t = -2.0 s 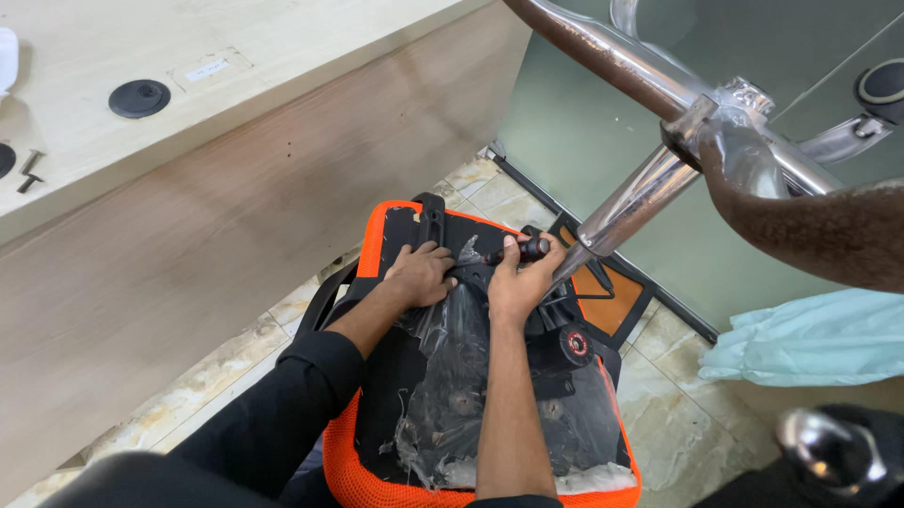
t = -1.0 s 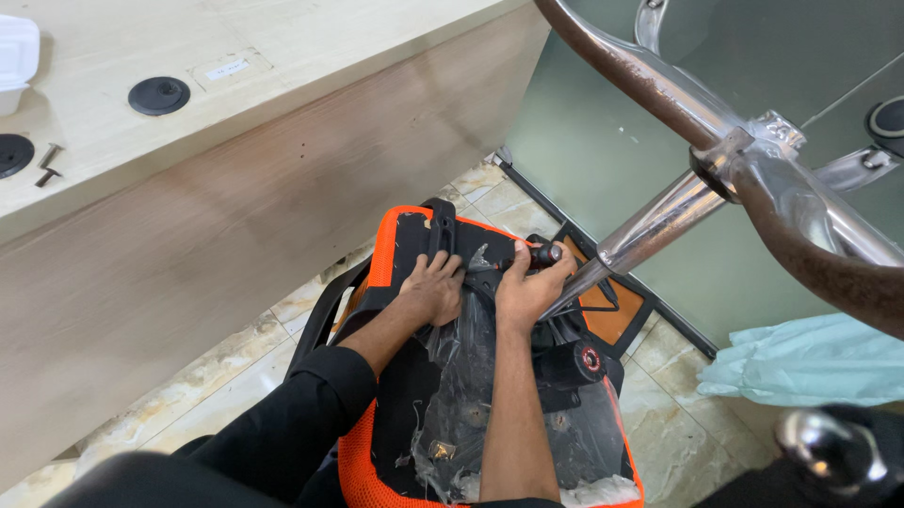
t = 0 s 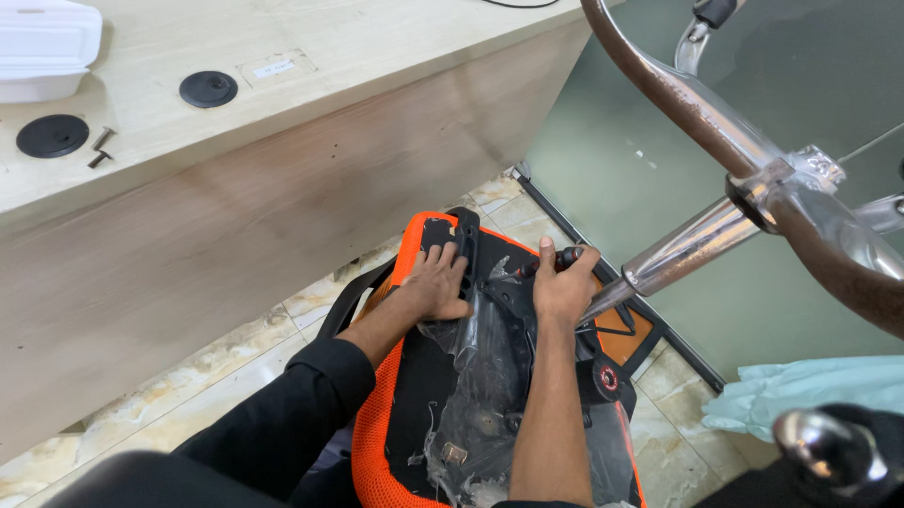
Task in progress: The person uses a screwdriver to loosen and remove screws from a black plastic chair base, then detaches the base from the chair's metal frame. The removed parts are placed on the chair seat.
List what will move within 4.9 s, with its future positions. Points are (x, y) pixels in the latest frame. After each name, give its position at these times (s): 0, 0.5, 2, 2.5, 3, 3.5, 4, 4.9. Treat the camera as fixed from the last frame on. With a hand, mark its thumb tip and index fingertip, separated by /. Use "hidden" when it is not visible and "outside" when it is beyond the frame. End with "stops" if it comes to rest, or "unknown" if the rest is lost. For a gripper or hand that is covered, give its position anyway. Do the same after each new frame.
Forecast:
red and black screwdriver: (557, 261) (538, 268) (550, 264) (531, 273) (520, 270) (514, 284) (524, 255) (505, 242)
left hand: (464, 314)/(455, 269) (468, 326)/(435, 290) (462, 329)/(432, 292) (450, 339)/(418, 300) (455, 338)/(416, 303) (486, 291)/(506, 277) (470, 284)/(481, 272) (467, 284)/(468, 274)
right hand: (542, 243)/(572, 255) (539, 250)/(563, 250) (531, 254)/(557, 248) (505, 273)/(535, 267) (477, 289)/(514, 271) (475, 294)/(485, 276) (497, 291)/(510, 274) (487, 330)/(489, 312)

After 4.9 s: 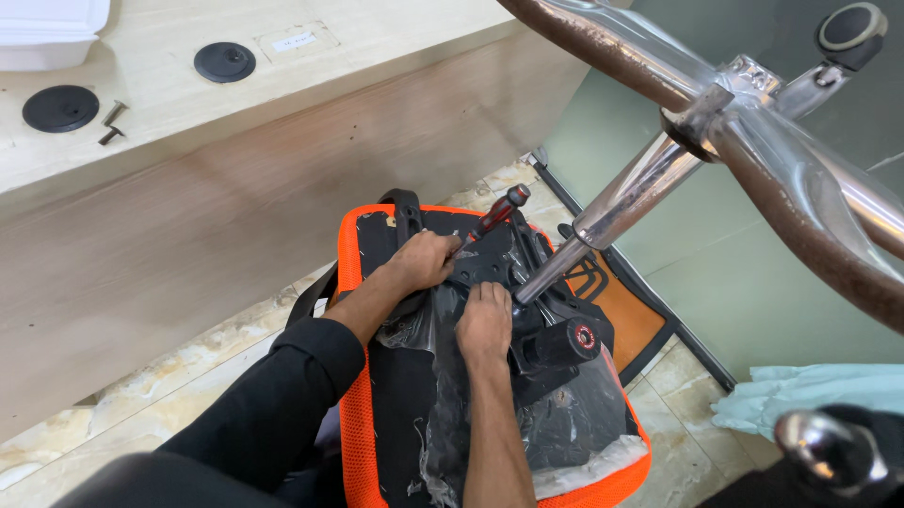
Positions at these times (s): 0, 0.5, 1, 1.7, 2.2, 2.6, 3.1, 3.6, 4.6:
red and black screwdriver: (490, 219) (488, 217) (486, 223) (485, 228) (490, 235) (501, 238) (499, 244) (496, 242) (494, 238)
orange and black office chair with chrome base: (489, 358) (484, 348) (468, 344) stops
right hand: (471, 309)/(473, 291) (466, 310)/(472, 291) (472, 309)/(478, 290) (473, 308)/(477, 297) (468, 305)/(478, 290) (467, 306)/(479, 288) (463, 271)/(486, 238) (474, 242)/(485, 235) (466, 234)/(488, 230)

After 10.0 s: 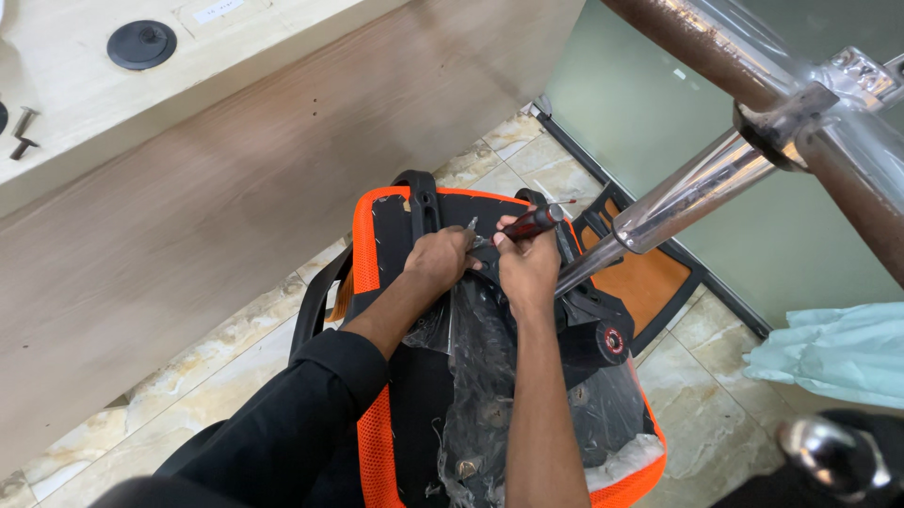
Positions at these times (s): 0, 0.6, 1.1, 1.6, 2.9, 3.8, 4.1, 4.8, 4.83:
left hand: (480, 265)/(467, 249) (467, 256)/(477, 244) (478, 263)/(467, 250) (476, 257)/(472, 252) (465, 263)/(473, 253) stops
right hand: (498, 235)/(522, 208) (497, 231)/(520, 224) (503, 233)/(522, 228) (498, 228)/(521, 214) (518, 231)/(547, 209) (510, 226)/(546, 204) (500, 230)/(527, 219) stops

